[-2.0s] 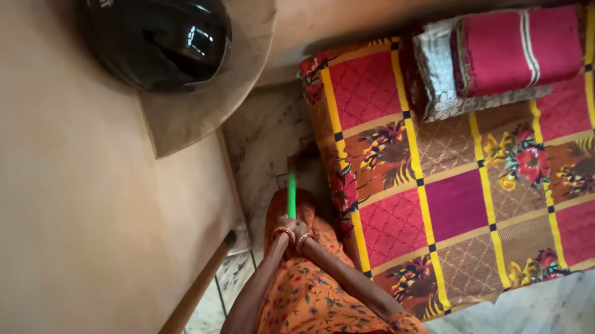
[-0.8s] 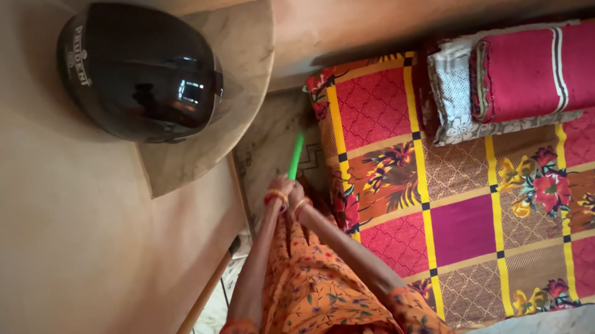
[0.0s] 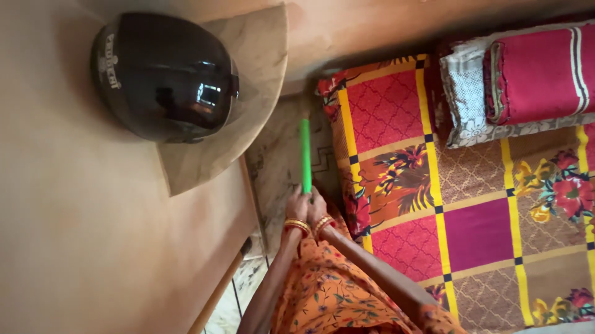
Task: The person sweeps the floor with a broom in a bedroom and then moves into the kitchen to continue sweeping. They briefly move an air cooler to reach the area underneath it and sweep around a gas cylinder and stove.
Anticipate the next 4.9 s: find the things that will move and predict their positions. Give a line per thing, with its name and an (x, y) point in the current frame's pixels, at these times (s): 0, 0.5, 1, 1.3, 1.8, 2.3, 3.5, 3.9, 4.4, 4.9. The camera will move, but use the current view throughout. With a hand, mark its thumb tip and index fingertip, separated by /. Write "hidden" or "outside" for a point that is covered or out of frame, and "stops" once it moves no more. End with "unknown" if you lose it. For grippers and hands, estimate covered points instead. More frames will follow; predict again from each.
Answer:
grass broom with green handle: (305, 132) (287, 158) (308, 171) (327, 157) (295, 158) (312, 153) (299, 148) (298, 177) (288, 157) (311, 172)
left hand: (308, 193)/(304, 184) (317, 224)/(307, 211) (335, 209)/(335, 210) (347, 213)/(347, 214) (320, 188)/(321, 190) (340, 189)/(343, 191) (336, 184)/(345, 187) (332, 196)/(340, 200) (311, 181)/(321, 184) (340, 210)/(348, 214)
right hand: (301, 197)/(305, 189) (314, 232)/(316, 216) (324, 209)/(324, 204) (344, 206)/(331, 218) (316, 195)/(319, 190) (336, 189)/(337, 179) (336, 178)/(340, 192) (335, 202)/(337, 200) (311, 179)/(315, 179) (353, 212)/(355, 207)

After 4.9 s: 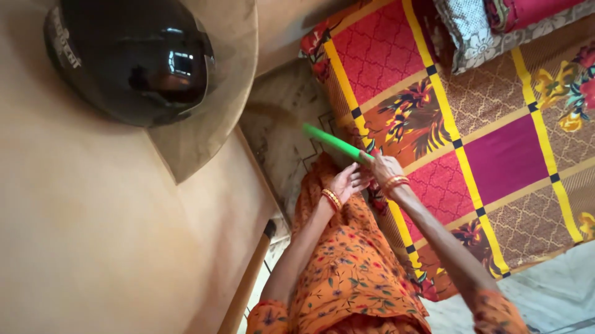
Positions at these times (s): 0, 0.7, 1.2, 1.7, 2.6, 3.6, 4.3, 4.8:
grass broom with green handle: (314, 132) (322, 150) (310, 155) (317, 138) (329, 143) (311, 145) (333, 203) (351, 232)
left hand: (353, 165)/(363, 167) (369, 189)/(373, 187) (335, 167)/(341, 168) (354, 174)/(362, 171) (368, 182)/(376, 178) (340, 190)/(343, 185) (376, 242)/(379, 236) (376, 249)/(377, 246)
right hand: (367, 162)/(367, 158) (379, 190)/(372, 178) (335, 163)/(339, 163) (363, 158)/(359, 174) (376, 165)/(379, 176) (340, 173)/(342, 172) (387, 263)/(390, 244) (364, 264)/(366, 260)

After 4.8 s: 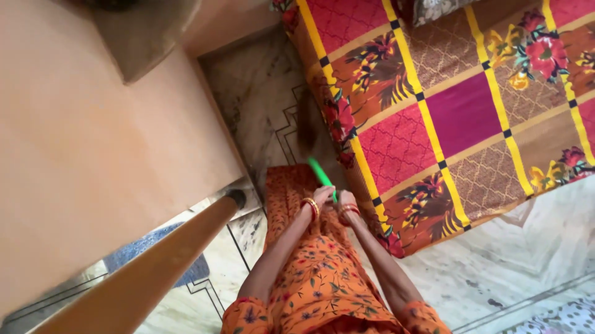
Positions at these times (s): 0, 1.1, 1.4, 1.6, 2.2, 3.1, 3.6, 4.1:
grass broom with green handle: (315, 167) (342, 198) (315, 175) (301, 159) (309, 211) (305, 252) (311, 208) (322, 266)
left hand: (340, 181)/(341, 181) (363, 234)/(361, 240) (349, 221)/(351, 218) (325, 205)/(322, 198) (338, 246)/(341, 241) (336, 274)/(344, 272) (343, 253)/(348, 242) (356, 298)/(358, 290)
right hand: (328, 199)/(330, 196) (353, 241)/(355, 236) (344, 220)/(342, 215) (324, 191)/(323, 187) (369, 255)/(361, 236) (356, 287)/(355, 284) (341, 244)/(342, 247) (375, 309)/(365, 299)

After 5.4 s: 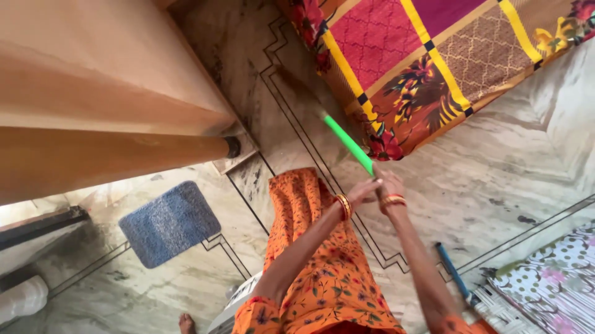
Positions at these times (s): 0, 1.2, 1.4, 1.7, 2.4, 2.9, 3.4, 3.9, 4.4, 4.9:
grass broom with green handle: (333, 126) (329, 190) (321, 201) (336, 204) (352, 241) (329, 228) (303, 219) (293, 167) (277, 203) (308, 205)
left hand: (380, 183)/(384, 178) (348, 219)/(347, 219) (338, 249)/(341, 250) (334, 266)/(341, 259) (332, 314)/(350, 305) (335, 286)/(333, 275) (320, 273)/(321, 269) (299, 214)/(307, 212) (301, 242)/(307, 246) (317, 263)/(324, 259)
right hand: (379, 179)/(374, 165) (337, 225)/(336, 229) (332, 265)/(335, 257) (333, 247)/(332, 256) (344, 288)/(346, 288) (340, 297)/(347, 281) (321, 281)/(323, 265) (309, 197)/(311, 198) (298, 240)/(303, 239) (347, 273)/(345, 258)

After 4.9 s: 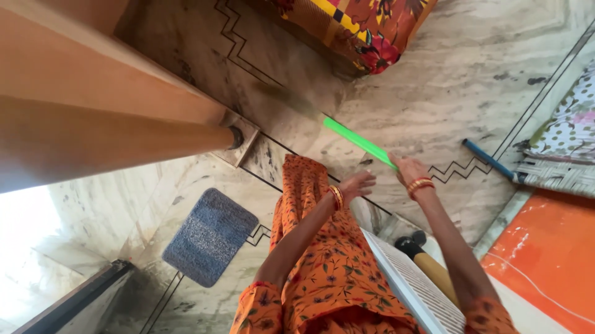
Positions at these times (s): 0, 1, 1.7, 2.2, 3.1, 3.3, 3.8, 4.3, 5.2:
grass broom with green handle: (334, 126) (328, 148) (297, 212) (286, 237) (280, 283) (267, 293) outside outside outside
white and grey air cooler: (414, 288) (414, 288) (414, 288) (414, 288) (414, 288) (414, 288) (414, 288) outside outside
left hand: (369, 170)/(371, 171) (341, 199)/(343, 197) (293, 233)/(294, 228) (290, 255)/(293, 248) (274, 323)/(293, 307) (266, 331)/(285, 331) outside outside outside
right hand: (400, 168)/(392, 157) (368, 185)/(365, 177) (326, 266)/(326, 252) (306, 264)/(306, 267) (289, 329)/(291, 332) outside outside outside outside

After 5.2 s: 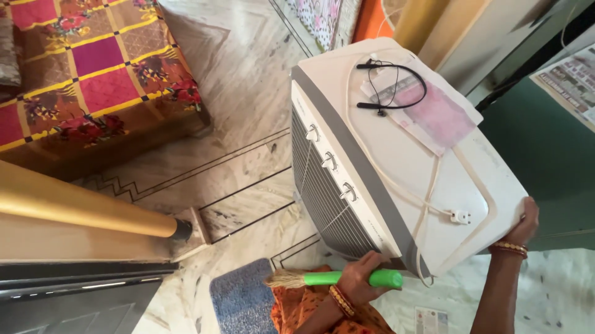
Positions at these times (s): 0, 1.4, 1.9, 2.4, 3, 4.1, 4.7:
grass broom with green handle: (318, 278) (229, 209) (260, 236) (266, 228) (223, 178) (242, 133) (208, 98)
white and grey air cooler: (400, 158) (321, 135) (318, 127) (318, 109) (291, 67) (286, 30) (275, 13)
left hand: (398, 288)/(385, 262) (249, 195)/(237, 186) (278, 217)/(244, 201) (269, 198)/(237, 185) (233, 163)/(221, 147) (225, 105)/(197, 92) (189, 48)/(169, 39)
right hand: (531, 200)/(520, 193) (385, 214)/(397, 213) (351, 202)/(357, 180) (340, 189)/(332, 173) (237, 136)/(234, 120) (278, 79)/(279, 53) (237, 54)/(244, 23)

